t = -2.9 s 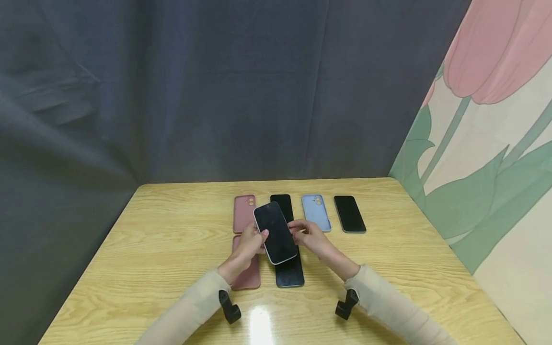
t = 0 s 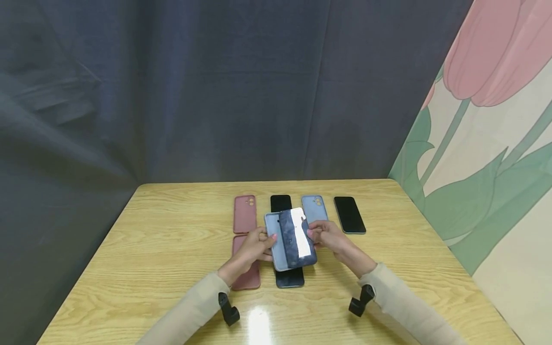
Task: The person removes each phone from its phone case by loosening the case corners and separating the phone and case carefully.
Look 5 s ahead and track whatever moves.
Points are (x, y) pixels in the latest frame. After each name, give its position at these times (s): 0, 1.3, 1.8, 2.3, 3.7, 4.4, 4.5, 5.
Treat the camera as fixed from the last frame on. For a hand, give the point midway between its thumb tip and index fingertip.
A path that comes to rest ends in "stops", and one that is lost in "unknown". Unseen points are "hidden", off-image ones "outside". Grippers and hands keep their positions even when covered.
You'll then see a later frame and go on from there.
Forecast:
black smartphone: (298, 238) (348, 252) (360, 257) (365, 258) stops
light blue phone case: (280, 241) (282, 239) (283, 241) (283, 242) (284, 242) (289, 246) (291, 247) (306, 247)
left hand: (281, 236) (280, 233) (281, 234) (282, 234) (282, 236) (288, 239) (291, 239) (305, 240)
right hand: (313, 232) (364, 246) (376, 250) (381, 250) (384, 256) (383, 245) (382, 244) (371, 239)

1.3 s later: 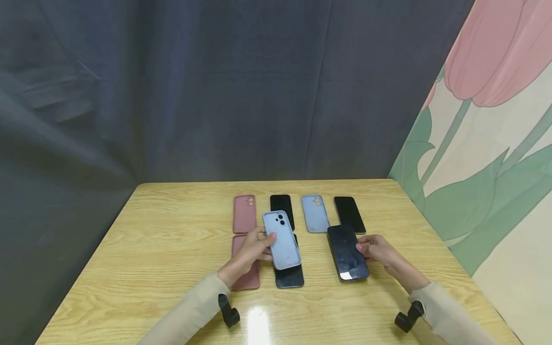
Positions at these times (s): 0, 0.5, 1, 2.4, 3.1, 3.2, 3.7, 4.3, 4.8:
black smartphone: (348, 252) (360, 257) (365, 258) stops
light blue phone case: (282, 240) (283, 242) (283, 242) (284, 242) (288, 246) (291, 247) (306, 247) (325, 258) (327, 261)
left hand: (280, 234) (281, 234) (281, 235) (282, 236) (288, 239) (291, 240) (305, 240) (326, 250) (324, 259)
right hand: (364, 246) (376, 250) (381, 251) (384, 256) (383, 245) (382, 244) (371, 239) (367, 241) (369, 244)

